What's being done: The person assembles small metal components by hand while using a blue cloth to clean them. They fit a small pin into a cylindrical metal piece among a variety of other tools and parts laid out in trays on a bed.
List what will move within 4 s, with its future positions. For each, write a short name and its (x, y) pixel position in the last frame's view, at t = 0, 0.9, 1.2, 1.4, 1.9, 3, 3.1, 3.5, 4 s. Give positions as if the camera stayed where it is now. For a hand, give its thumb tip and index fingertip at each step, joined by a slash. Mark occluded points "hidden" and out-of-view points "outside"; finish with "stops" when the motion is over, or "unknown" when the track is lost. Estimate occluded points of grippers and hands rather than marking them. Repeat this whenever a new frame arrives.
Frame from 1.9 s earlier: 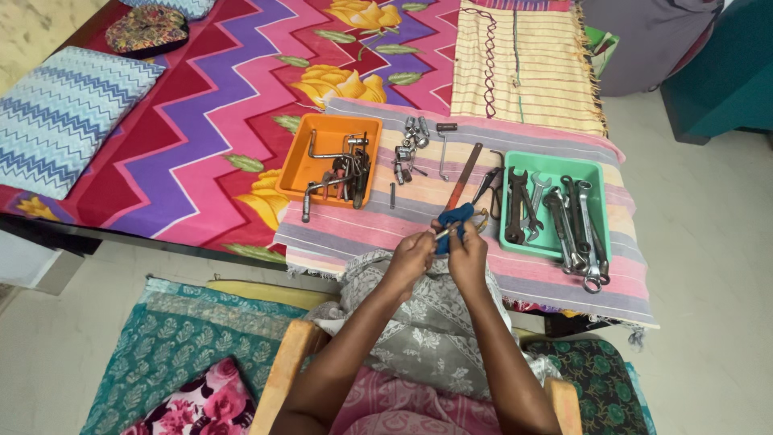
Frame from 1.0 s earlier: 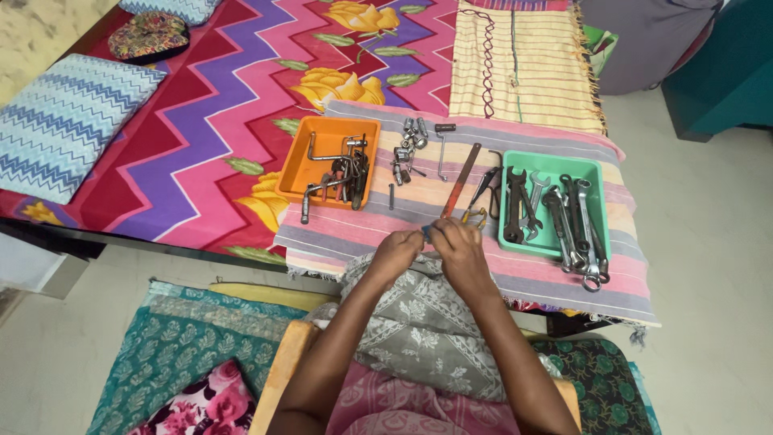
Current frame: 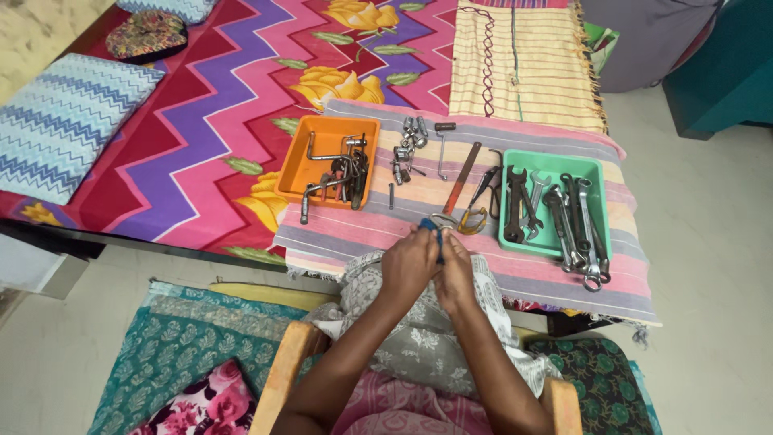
blue cloth: (432, 233) (428, 255) (433, 253) (427, 256) (410, 254) (442, 224) stops
small steel socket: (441, 222) (432, 234) (423, 237) (420, 232) (402, 233) hidden hidden hidden hidden
left hand: (435, 236)/(427, 245) (424, 234)/(429, 228) (422, 229)/(428, 227) (415, 228)/(420, 225) (396, 230)/(402, 227) (342, 177)/(345, 175) (342, 178)/(345, 178) (365, 183)/(370, 174) (405, 188)/(409, 172)
right hand: (447, 231)/(430, 228) (433, 239)/(426, 249) (433, 244)/(430, 256) (431, 242)/(425, 256) (414, 247)/(414, 257) (447, 219)/(441, 218) stops

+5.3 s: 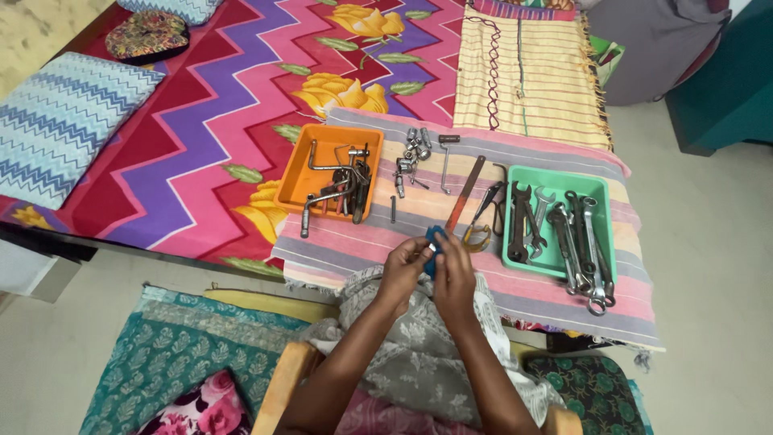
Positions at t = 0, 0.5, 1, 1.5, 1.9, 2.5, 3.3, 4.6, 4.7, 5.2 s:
blue cloth: (435, 245) (457, 269) (454, 290) (447, 284) (457, 289) (444, 307) (457, 311) (446, 308) (444, 308) (438, 310)
cylindrical steel socket: (431, 248) (442, 272) (442, 289) (429, 284) (431, 279) (427, 284) (434, 280) (437, 275) (439, 276) (433, 279)
left hand: (430, 250)/(435, 240) (433, 283)/(445, 270) (427, 292)/(443, 279) (438, 289)/(432, 276) (438, 292)/(430, 276) (432, 288)/(427, 272) (434, 286)/(425, 273) (434, 277)/(441, 259) (434, 277)/(439, 260) (430, 277)/(432, 259)
right hand: (443, 255)/(446, 235) (460, 257)/(449, 260) (463, 269)/(449, 284) (448, 288)/(447, 272) (458, 284)/(452, 277) (435, 302)/(445, 297) (447, 296)/(457, 293) (451, 311)/(456, 294) (450, 306)/(455, 293) (440, 297)/(449, 295)

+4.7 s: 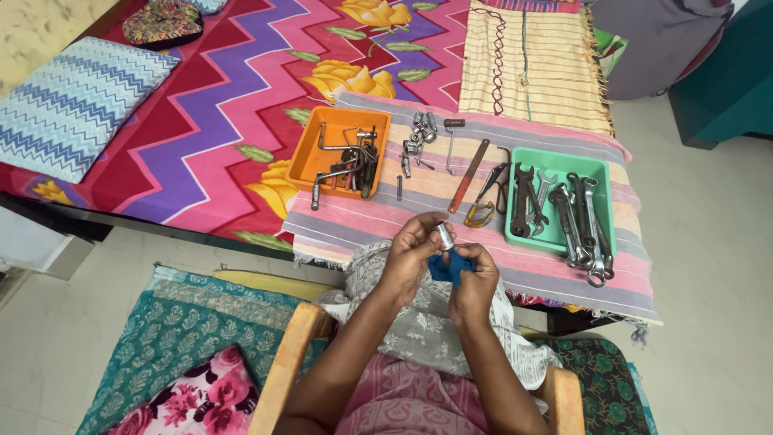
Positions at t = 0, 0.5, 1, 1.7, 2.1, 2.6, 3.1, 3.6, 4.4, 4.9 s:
right hand: (455, 266)/(460, 252) (445, 257)/(454, 254) (457, 246)/(467, 241) (453, 248)/(464, 241) (445, 250)/(454, 244) (451, 253)/(458, 243) (456, 260)/(465, 251) (450, 254)/(455, 247) stops

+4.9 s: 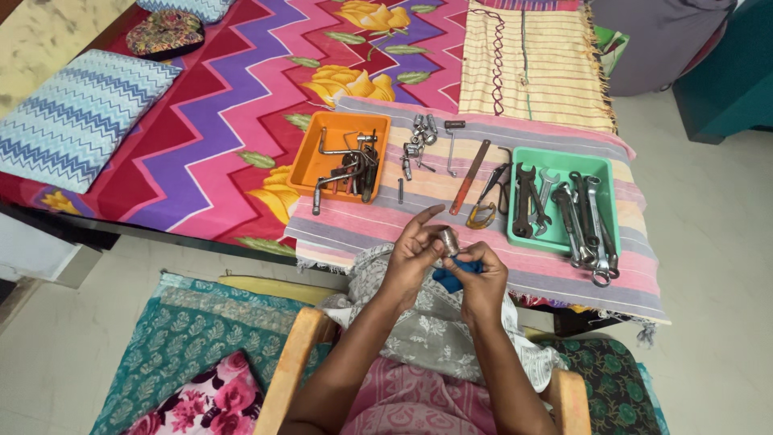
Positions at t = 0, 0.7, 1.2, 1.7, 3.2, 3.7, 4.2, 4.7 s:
blue cloth: (454, 274) (449, 279) (474, 255) (464, 270) (454, 254) (436, 233) (423, 216) (421, 215)
cylindrical steel socket: (448, 242) (450, 241) (444, 232) (449, 247) (441, 256) (433, 241) (417, 217) (419, 211)
left hand: (443, 242)/(444, 214) (442, 236)/(454, 227) (437, 234)/(440, 223) (443, 253)/(437, 228) (446, 264)/(433, 241) (439, 250)/(425, 228) (422, 223)/(408, 208) (415, 219)/(406, 204)
right hand: (446, 261)/(463, 262) (444, 259)/(459, 260) (471, 247)/(477, 231) (455, 253)/(457, 239) (464, 245)/(450, 242) (447, 234)/(443, 230) (431, 210)/(419, 214) (426, 200)/(410, 206)

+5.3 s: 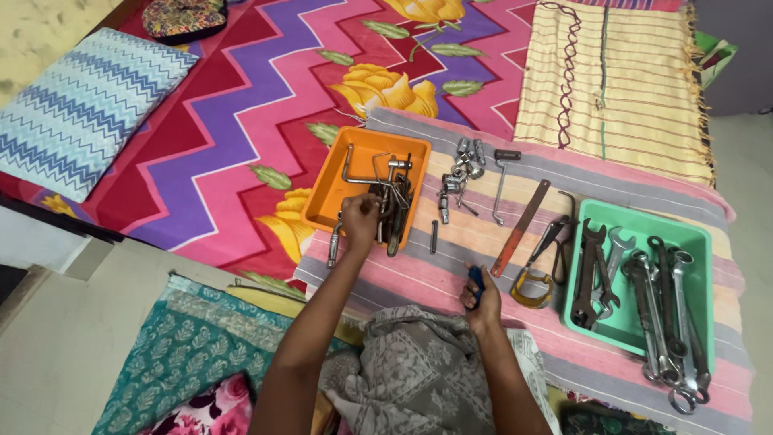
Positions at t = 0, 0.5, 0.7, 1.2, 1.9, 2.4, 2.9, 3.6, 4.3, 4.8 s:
blue cloth: (476, 285) (480, 286) (481, 285) (484, 287) (513, 285) (515, 342) (516, 341) (512, 355) (479, 336) (507, 347)
short chrome socket: (444, 215) (444, 215) (444, 215) (444, 215) (483, 271) (495, 313) (512, 371) (488, 351) (466, 334) (463, 332)
left hand: (377, 203)/(375, 196) (382, 193)/(377, 194) (403, 196)/(405, 193) (447, 226)/(450, 212) (473, 268)/(472, 266) (506, 364)/(501, 358) (507, 375)/(505, 364) (495, 363)/(507, 355) (478, 341)/(468, 323) (459, 313)/(469, 307)
right hand: (485, 268)/(467, 267) (491, 269)/(473, 265) (494, 269)/(474, 266) (496, 271)/(480, 265) (525, 285)/(528, 277) (532, 338)/(522, 345) (539, 340)/(525, 351) (539, 343)/(520, 352) (493, 324)/(478, 323) (518, 336)/(503, 332)

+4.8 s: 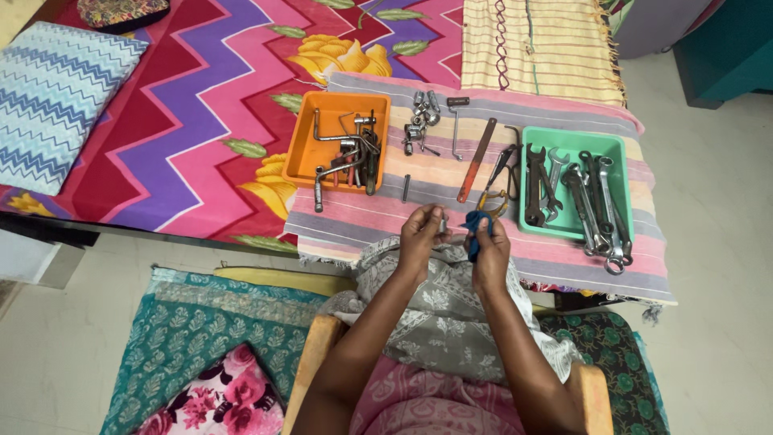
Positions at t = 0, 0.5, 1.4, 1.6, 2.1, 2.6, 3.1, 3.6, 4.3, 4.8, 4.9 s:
blue cloth: (476, 230) (481, 229) (489, 223) (482, 226) (488, 230) (483, 233) (480, 233) (488, 235) (485, 224) (491, 201) (470, 204)
short chrome socket: (442, 225) (463, 218) (470, 205) (465, 203) (471, 200) (470, 200) (472, 202) (473, 209) (466, 211) (467, 207) hidden
left hand: (437, 211)/(444, 209) (462, 219)/(460, 210) (465, 200)/(466, 189) (461, 196)/(464, 187) (467, 196)/(470, 185) (463, 192)/(475, 188) (467, 197)/(473, 188) (465, 210)/(471, 196) (459, 211)/(463, 190) (454, 206)/(458, 204) (458, 207)/(463, 207)
right hand: (483, 219)/(471, 220) (476, 224)/(479, 215) (477, 214)/(484, 203) (473, 218)/(479, 211) (477, 219)/(487, 218) (473, 221)/(484, 218) (474, 222)/(486, 220) (480, 230)/(488, 224) (481, 223)/(489, 221) (495, 199)/(497, 184) (478, 211)/(479, 191)

